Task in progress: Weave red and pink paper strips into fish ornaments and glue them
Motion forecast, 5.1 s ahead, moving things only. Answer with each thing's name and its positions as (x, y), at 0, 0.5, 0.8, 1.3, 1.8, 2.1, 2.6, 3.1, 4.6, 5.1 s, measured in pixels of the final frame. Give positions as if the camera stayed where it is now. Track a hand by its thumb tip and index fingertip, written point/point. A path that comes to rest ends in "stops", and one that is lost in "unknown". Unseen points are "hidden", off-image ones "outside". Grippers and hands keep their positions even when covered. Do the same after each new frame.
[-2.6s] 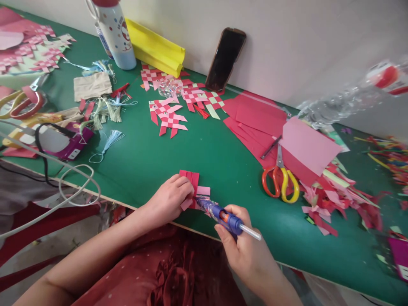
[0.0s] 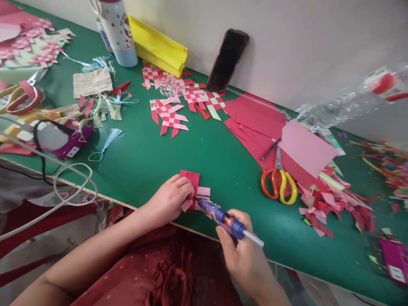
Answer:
blue hot glue gun: (224, 219) (221, 222) (221, 227) (265, 202) (257, 205) stops
left hand: (190, 194)/(189, 202) (185, 195)/(187, 204) (185, 196)/(188, 202) (188, 196)/(192, 195) (191, 197)/(199, 192) (190, 195)/(201, 192) (191, 195)/(198, 194) (192, 215)/(195, 201) (187, 226)/(193, 203) (185, 223)/(192, 203)
right hand: (224, 225)/(226, 216) (220, 228)/(223, 220) (220, 233)/(221, 224) (260, 214)/(267, 194) (230, 208)/(232, 198) (206, 198)/(207, 201) (206, 195)/(208, 198) (207, 196)/(210, 186) (208, 195)/(199, 185) (204, 193)/(195, 184)

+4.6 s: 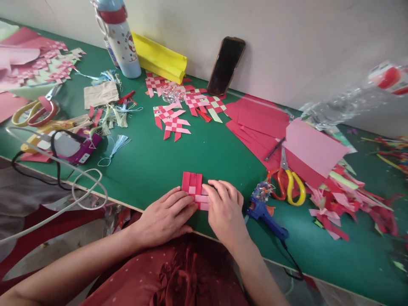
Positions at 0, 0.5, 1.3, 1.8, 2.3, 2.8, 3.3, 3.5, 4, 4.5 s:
blue hot glue gun: (260, 208) (260, 208) (260, 208) (260, 208) (260, 208) (260, 208) (260, 208) (262, 209) (315, 226) (257, 229)
red and pink woven paper piece: (194, 190) (193, 191) (195, 192) (195, 192) (197, 192) (198, 192) (197, 191) (196, 191) (198, 196) (196, 200)
left hand: (192, 228)/(197, 205) (190, 225)/(196, 206) (192, 226)/(195, 206) (194, 225)/(198, 205) (196, 205)/(204, 196) (191, 202)/(204, 199) (188, 198)/(200, 196) (197, 207)/(200, 195) (188, 205)/(201, 203) (196, 192)/(200, 190)
right hand: (212, 197)/(203, 187) (207, 195)/(198, 186) (222, 203)/(211, 192) (219, 218)/(207, 204) (228, 202)/(223, 191) (259, 209)/(251, 213) (293, 241)/(296, 224) (270, 224)/(272, 199) (291, 224)/(299, 208) (250, 234)/(245, 213)

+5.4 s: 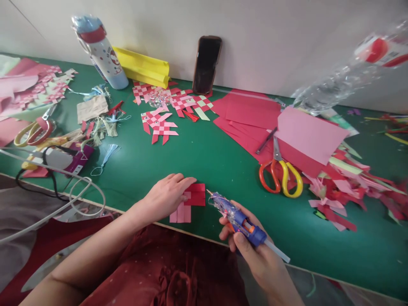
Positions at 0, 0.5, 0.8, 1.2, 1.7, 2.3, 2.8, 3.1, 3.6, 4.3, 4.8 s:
blue hot glue gun: (237, 219) (236, 212) (215, 202) (206, 199) (205, 200) (219, 198) (284, 188) (265, 189) (267, 192) stops
left hand: (183, 192)/(193, 182) (179, 192)/(185, 196) (178, 191)/(184, 194) (174, 192)/(184, 193) (172, 193)/(183, 191) (176, 191)/(182, 190) (184, 193)/(187, 191) (185, 193)/(189, 190) (183, 193)/(184, 192) (185, 194)/(189, 191) (178, 190)/(187, 189)
right hand: (236, 230)/(232, 205) (238, 221)/(232, 201) (219, 213)/(216, 195) (210, 209)/(212, 190) (208, 207)/(211, 193) (221, 205)/(222, 189) (266, 198)/(291, 175) (266, 200)/(268, 180) (205, 182)/(210, 189) (206, 186)/(206, 186) (210, 200)/(197, 183)

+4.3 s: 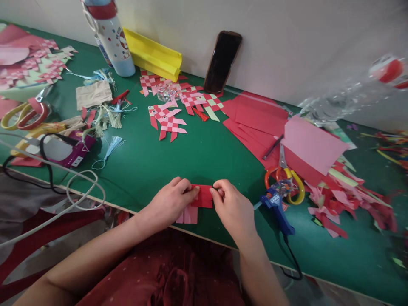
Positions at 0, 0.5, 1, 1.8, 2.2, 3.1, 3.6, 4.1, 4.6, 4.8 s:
red and pink woven paper piece: (193, 201) (192, 202) (190, 202) (189, 215) (189, 214) (185, 208) (189, 204) (189, 203) (189, 203) (191, 207)
left hand: (193, 196)/(196, 192) (187, 192)/(195, 190) (184, 203)/(190, 191) (181, 217)/(188, 206) (181, 230)/(191, 209) (184, 223)/(183, 203) (184, 218)/(192, 215) (184, 209)/(196, 204) (187, 223)/(191, 216) (180, 219)/(188, 215)
right hand: (214, 189)/(213, 188) (218, 203)/(206, 185) (198, 204)/(196, 188) (209, 224)/(203, 207) (202, 226)/(194, 212) (211, 226)/(207, 215) (205, 211)/(206, 203) (201, 219)/(201, 220) (212, 210)/(212, 202) (216, 207)/(212, 196)

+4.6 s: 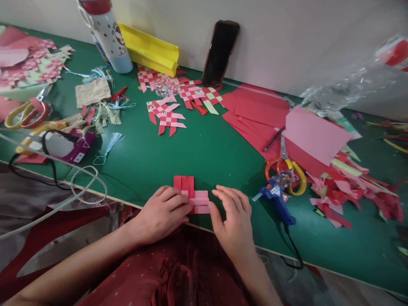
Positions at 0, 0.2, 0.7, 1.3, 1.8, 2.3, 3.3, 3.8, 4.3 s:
blue hot glue gun: (275, 190) (275, 190) (275, 190) (275, 190) (275, 191) (287, 195) (271, 205) (272, 199) (273, 201)
red and pink woven paper piece: (189, 196) (191, 199) (194, 199) (194, 201) (195, 202) (194, 201) (195, 202) (194, 204) (189, 196)
left hand: (188, 214)/(192, 208) (181, 211)/(188, 207) (189, 211)/(196, 205) (189, 200)/(198, 194) (192, 201)/(195, 202) (189, 200)/(193, 203) (193, 203)/(198, 198) (180, 217)/(196, 207) (182, 188)/(185, 194)
right hand: (211, 201)/(211, 194) (216, 198)/(212, 188) (211, 198)/(211, 189) (211, 204)/(208, 204) (267, 197)/(279, 186) (282, 205)/(299, 183) (261, 211)/(277, 192) (261, 204)/(282, 186) (266, 210)/(284, 190)

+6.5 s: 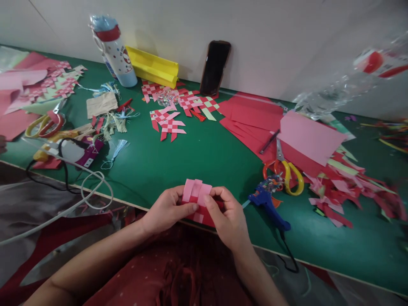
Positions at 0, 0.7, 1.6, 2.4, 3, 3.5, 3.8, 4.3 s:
blue hot glue gun: (263, 197) (263, 197) (263, 197) (263, 197) (263, 197) (263, 197) (265, 199) (284, 212)
red and pink woven paper piece: (198, 201) (194, 200) (191, 214) (188, 212) (181, 197) stops
left hand: (201, 206)/(202, 198) (199, 203)/(198, 200) (194, 215)/(193, 212) (189, 212)/(193, 208) (174, 208)/(181, 201) (179, 202)/(181, 203) (180, 196)/(183, 196) (176, 195)/(185, 194)
right hand: (206, 196)/(206, 199) (209, 200)/(209, 192) (202, 220)/(204, 217) (204, 212)/(202, 206) (252, 217)/(249, 207) (263, 215)/(271, 200) (266, 208)/(277, 193) (270, 219)/(281, 203)

